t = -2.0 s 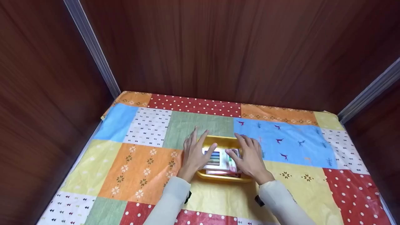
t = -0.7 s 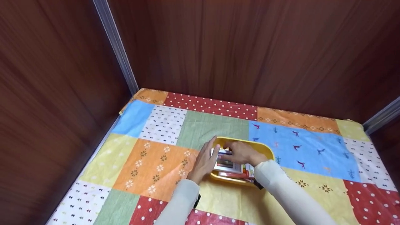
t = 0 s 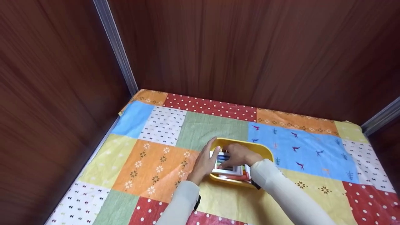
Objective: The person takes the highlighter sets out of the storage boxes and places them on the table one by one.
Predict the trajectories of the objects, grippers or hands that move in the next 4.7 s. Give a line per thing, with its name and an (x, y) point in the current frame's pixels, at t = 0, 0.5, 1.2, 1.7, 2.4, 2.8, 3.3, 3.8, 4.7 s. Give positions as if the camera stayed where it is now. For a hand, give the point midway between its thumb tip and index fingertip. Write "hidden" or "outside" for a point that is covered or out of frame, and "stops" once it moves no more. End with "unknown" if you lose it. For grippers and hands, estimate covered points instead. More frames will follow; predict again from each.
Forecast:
white cardboard box of markers: (227, 163) (228, 163) (232, 158) (233, 158) (238, 156) (241, 154) (245, 154) (252, 152) (264, 150)
right hand: (223, 158) (224, 157) (229, 151) (232, 152) (238, 148) (240, 146) (245, 144) (253, 143) (267, 141)

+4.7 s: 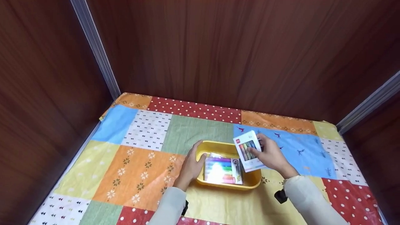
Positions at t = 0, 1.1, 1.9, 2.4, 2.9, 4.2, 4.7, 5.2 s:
white cardboard box of markers: (249, 151) (266, 152) (275, 159) (274, 165) (273, 170) (271, 174) stops
right hand: (252, 143) (270, 143) (280, 152) (278, 157) (277, 161) (273, 166) (275, 170) (276, 171)

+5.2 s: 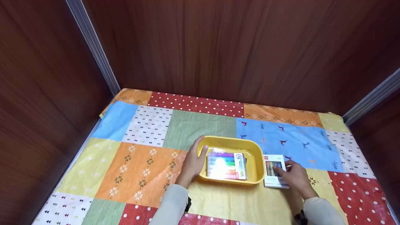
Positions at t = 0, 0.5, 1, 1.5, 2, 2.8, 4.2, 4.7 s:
right hand: (281, 165) (283, 166) (284, 162) (277, 155) (270, 150) (249, 148) (232, 159) (234, 159)

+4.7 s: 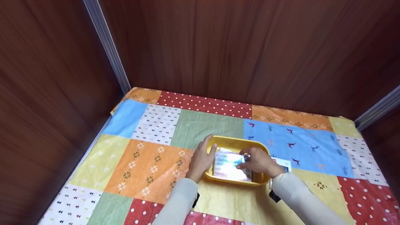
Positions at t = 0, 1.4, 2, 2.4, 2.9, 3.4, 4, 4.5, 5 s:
clear pack of neon highlighters: (233, 166) (236, 167) (237, 167) (242, 168) (248, 161) (256, 153) (265, 149) (272, 149) (283, 146)
right hand: (241, 159) (245, 159) (246, 163) (251, 161) (257, 154) (265, 148) (276, 145) (284, 145) (298, 144)

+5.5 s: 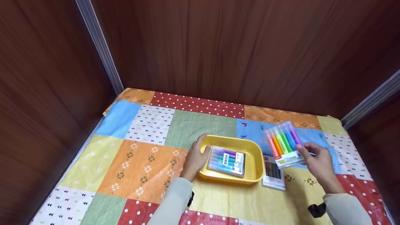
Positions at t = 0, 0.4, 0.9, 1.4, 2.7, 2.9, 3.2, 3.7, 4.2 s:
clear pack of neon highlighters: (285, 145) (292, 148) (297, 155) (301, 165) (300, 173) stops
right hand: (299, 143) (306, 147) (311, 155) (315, 165) (316, 174) (316, 175) (317, 176) (319, 178) (313, 167)

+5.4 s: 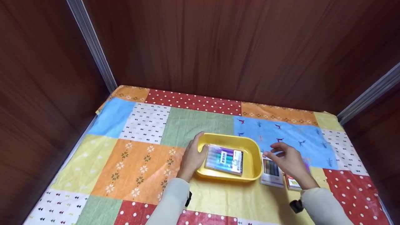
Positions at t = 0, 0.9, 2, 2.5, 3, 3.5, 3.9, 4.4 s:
clear pack of purple and teal highlighters with barcode: (224, 159) (224, 159) (224, 160) (223, 160) (224, 160) (227, 162) (229, 162) (232, 157)
right hand: (269, 148) (241, 148) (228, 153) (227, 154) (229, 152) (231, 155) (233, 156) (237, 152)

